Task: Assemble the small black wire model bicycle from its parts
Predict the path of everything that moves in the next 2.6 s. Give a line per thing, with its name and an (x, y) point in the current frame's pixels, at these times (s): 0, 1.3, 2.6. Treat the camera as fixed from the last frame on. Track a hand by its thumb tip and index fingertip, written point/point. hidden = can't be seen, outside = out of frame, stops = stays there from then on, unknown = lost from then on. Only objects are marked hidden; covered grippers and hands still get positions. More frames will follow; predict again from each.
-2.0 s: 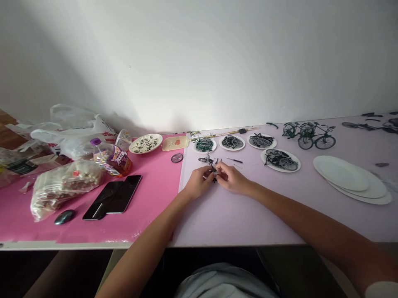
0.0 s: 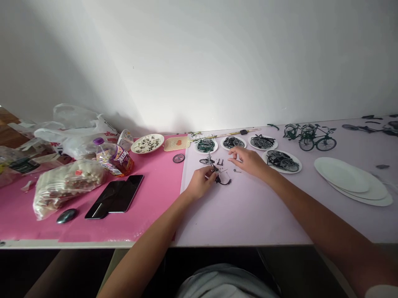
partly assembled black wire model bicycle: (217, 174) (217, 175) (206, 167)
small black screwdriver: hidden (229, 157) (219, 171)
left hand: (217, 173)/(218, 175) (217, 170)/(218, 171) (209, 163)/(209, 164)
right hand: (229, 160)/(229, 156) (232, 160)/(226, 161) (221, 171)/(223, 175)

